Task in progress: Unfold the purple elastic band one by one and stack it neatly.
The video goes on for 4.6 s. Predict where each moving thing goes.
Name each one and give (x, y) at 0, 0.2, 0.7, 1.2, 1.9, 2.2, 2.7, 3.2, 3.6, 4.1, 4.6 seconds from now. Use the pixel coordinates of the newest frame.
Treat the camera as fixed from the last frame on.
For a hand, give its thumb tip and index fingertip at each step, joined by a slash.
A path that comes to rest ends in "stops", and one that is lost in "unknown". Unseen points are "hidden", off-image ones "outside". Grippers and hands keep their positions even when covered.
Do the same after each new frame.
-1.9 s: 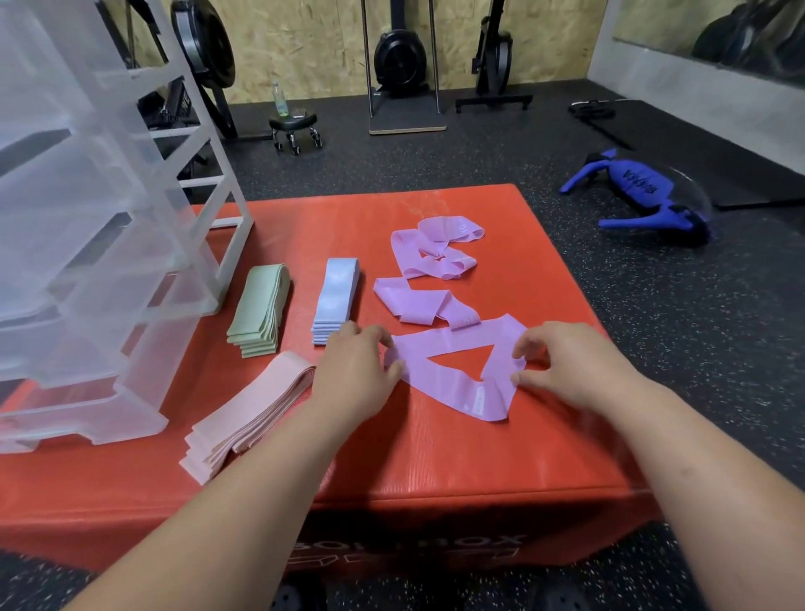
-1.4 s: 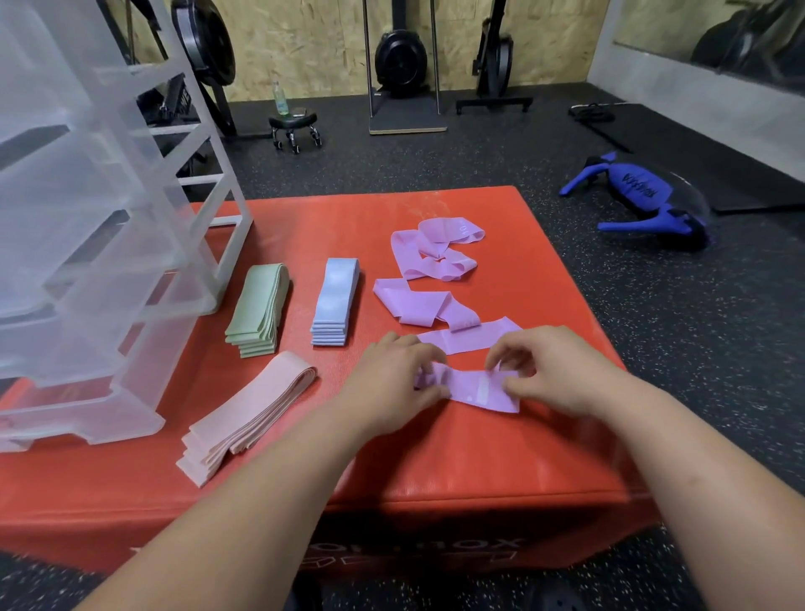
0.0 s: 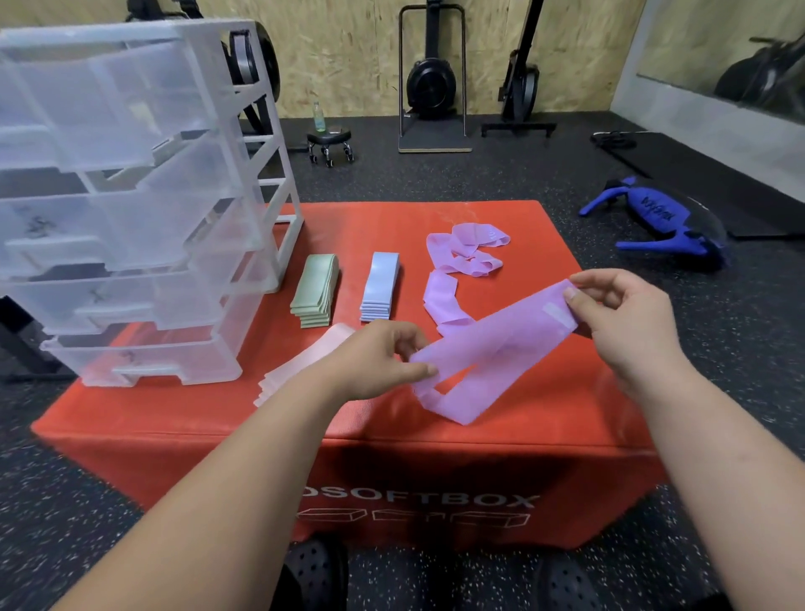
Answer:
purple elastic band: (493, 346) (487, 343) (496, 379) (503, 382) (495, 386) stops
purple elastic band: (443, 302) (443, 302) (443, 302) (443, 302) (443, 302) (443, 302) (443, 302) (443, 302) (452, 306) (440, 306) (477, 295)
left hand: (433, 369)/(426, 363) (421, 355)/(412, 350) (403, 370)/(401, 366) (410, 377)/(417, 367) (401, 369)/(398, 371) (405, 369)/(403, 365) (405, 350)/(398, 337) (429, 331)/(423, 320) (451, 304)/(444, 294) (431, 292)/(429, 280) (420, 283)/(422, 266)
right hand: (567, 293)/(569, 280) (575, 303)/(576, 291) (574, 357)/(574, 348) (577, 364)/(577, 352) (589, 377)/(587, 368) (589, 391)/(583, 367) (575, 368)/(575, 347) (473, 331)/(466, 312) (474, 295)/(449, 280) (449, 306)/(449, 286) (505, 268)/(502, 262)

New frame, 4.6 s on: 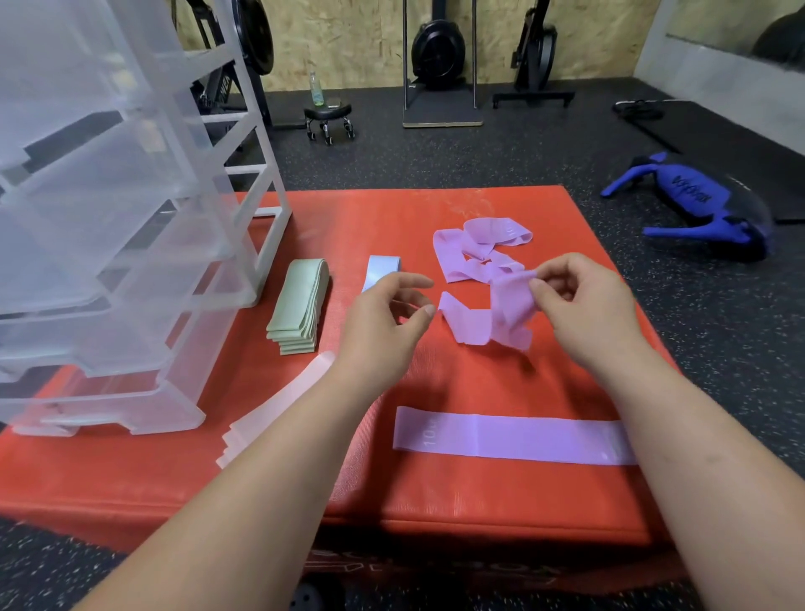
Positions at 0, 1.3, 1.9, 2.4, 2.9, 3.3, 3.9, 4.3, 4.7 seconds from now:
purple elastic band: (496, 312) (505, 360) (504, 314) (507, 323) (517, 326) (531, 337) (523, 359) (527, 354) (503, 346)
left hand: (425, 307)/(428, 285) (494, 321)/(466, 327) (439, 287)/(441, 282) (440, 310)/(443, 292) (417, 289)/(421, 283) (433, 318)/(439, 301) (409, 343)/(450, 325) (528, 330)/(524, 307) (502, 330)/(498, 305)
right hand: (535, 287)/(532, 280) (520, 331)/(522, 340) (564, 311)/(560, 297) (575, 323)/(566, 319) (614, 313)/(604, 302) (629, 346)/(622, 306) (609, 370)/(606, 337) (542, 361)/(543, 305) (527, 341)/(535, 300)

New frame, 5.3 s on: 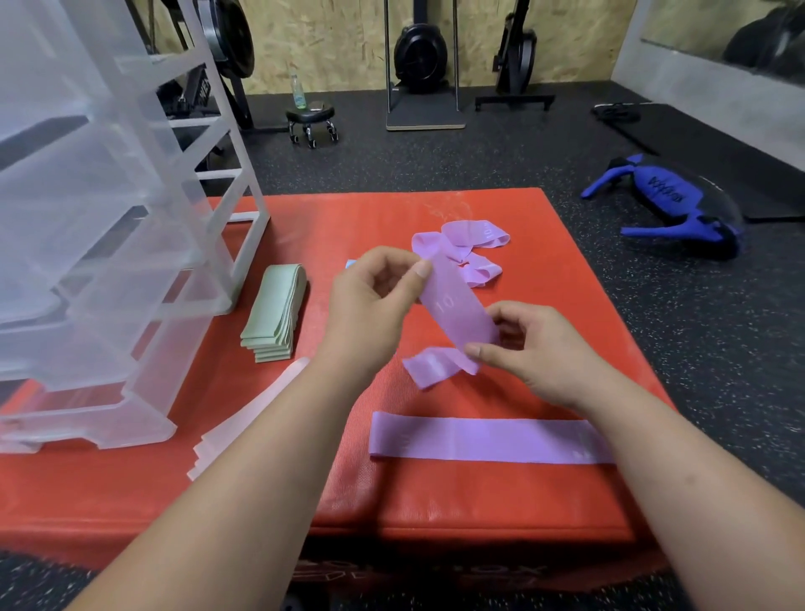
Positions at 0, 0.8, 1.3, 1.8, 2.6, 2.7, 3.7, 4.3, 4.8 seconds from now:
purple elastic band: (458, 320) (480, 352) (497, 422) (492, 430) (491, 434) (492, 433) (488, 443) stops
purple elastic band: (468, 267) (468, 267) (468, 267) (468, 267) (468, 267) (468, 267) (468, 267) (454, 293) (462, 310)
left hand: (420, 271)/(420, 277) (344, 317)/(349, 325) (363, 419)/(357, 429) (362, 431)/(356, 435) (384, 454)/(391, 411) (386, 458)/(392, 414) (441, 367)/(443, 339) (438, 359)/(438, 334) (438, 360)/(438, 335)
right hand: (469, 353)/(471, 335) (597, 385)/(584, 361) (626, 435)/(611, 406) (606, 431)/(602, 406) (620, 481)/(596, 431) (619, 482)/(596, 431) (456, 308)/(477, 276) (478, 351)/(472, 350) (478, 338)/(477, 311)

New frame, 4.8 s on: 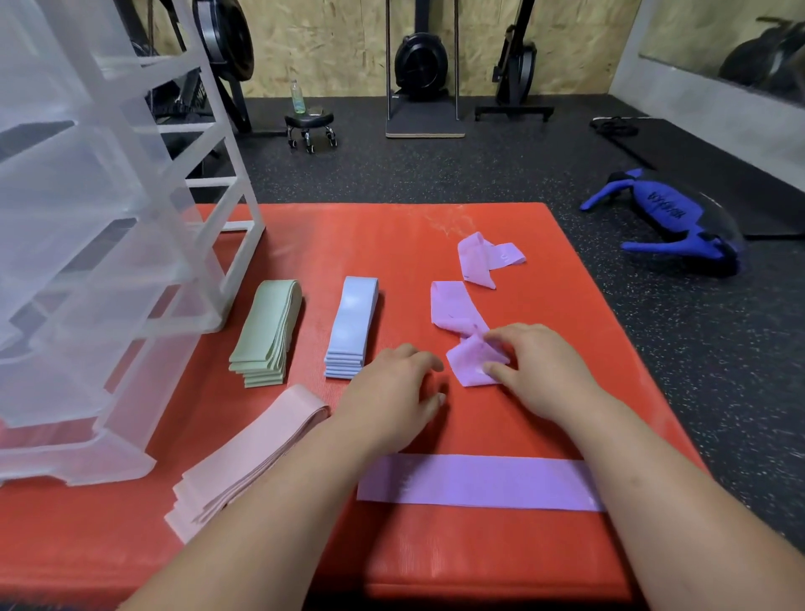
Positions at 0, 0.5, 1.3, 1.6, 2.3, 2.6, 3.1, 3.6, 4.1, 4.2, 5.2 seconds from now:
purple elastic band: (467, 334) (477, 323) (493, 345) (509, 339) (498, 395) (503, 396) (506, 474) (497, 486) (505, 488) (505, 489) (490, 483)
left hand: (442, 389)/(441, 361) (444, 365)/(444, 338) (488, 379)/(466, 372) (451, 388)/(446, 371) (396, 385)/(403, 364) (395, 387)/(387, 366) (366, 450)/(371, 430) (364, 454)/(378, 440) (392, 512)/(404, 451) (390, 502)/(401, 447) (463, 395)/(460, 359)
right hand: (484, 365)/(483, 335) (506, 315)/(502, 305) (528, 311)/(530, 305) (599, 284)/(601, 288) (589, 376)/(598, 370) (615, 395)/(622, 390) (631, 473)/(643, 460) (613, 491)/(624, 473) (628, 547)/(597, 474) (632, 537)/(603, 475) (474, 336)/(483, 298)

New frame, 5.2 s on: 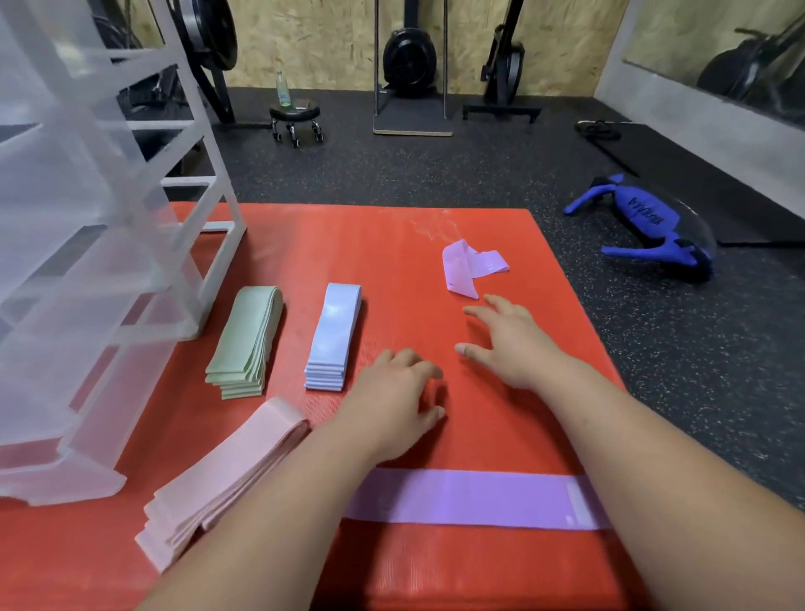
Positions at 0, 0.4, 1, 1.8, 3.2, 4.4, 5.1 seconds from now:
purple elastic band: (468, 266) (471, 275) (463, 341) (455, 346) (438, 370) (474, 360) (483, 406)
left hand: (444, 407)/(442, 371) (438, 392)/(435, 366) (426, 408)/(424, 380) (437, 376)/(428, 351) (425, 367)/(425, 336) (366, 315)/(365, 312) (381, 376)/(381, 380)
right hand: (456, 347)/(466, 309) (462, 326)/(466, 315) (483, 380)/(484, 371) (461, 418)/(451, 372) (439, 370)/(429, 334) (562, 378)/(562, 356) (577, 416)/(580, 380)

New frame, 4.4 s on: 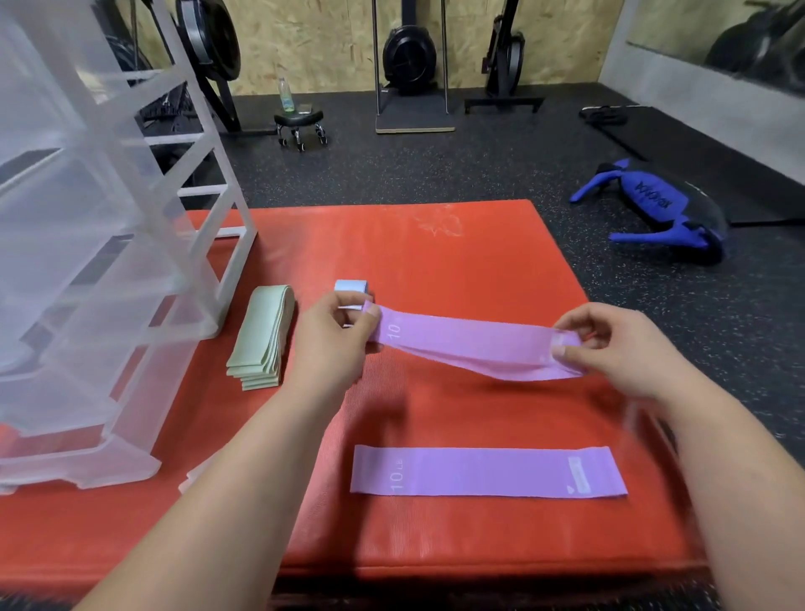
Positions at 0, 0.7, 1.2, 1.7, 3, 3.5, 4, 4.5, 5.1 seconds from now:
purple elastic band: (475, 345) (487, 390) (491, 410) (484, 471) (484, 472) (493, 475) (498, 470) (510, 479) (496, 486)
left hand: (370, 307)/(369, 303) (388, 363)/(388, 368) (369, 393)/(366, 390) (364, 445)/(361, 438) (408, 494)/(415, 455) (406, 499)/(414, 452) (414, 498)/(422, 459) (431, 499)/(432, 463) (491, 455)/(483, 429)
right hand: (560, 358)/(559, 338) (577, 394)/(579, 360) (615, 418)/(620, 385) (601, 461)/(605, 433) (558, 501)/(543, 469) (588, 503)/(569, 450) (600, 481)/(610, 463) (610, 476)/(611, 474) (507, 497)/(507, 452)

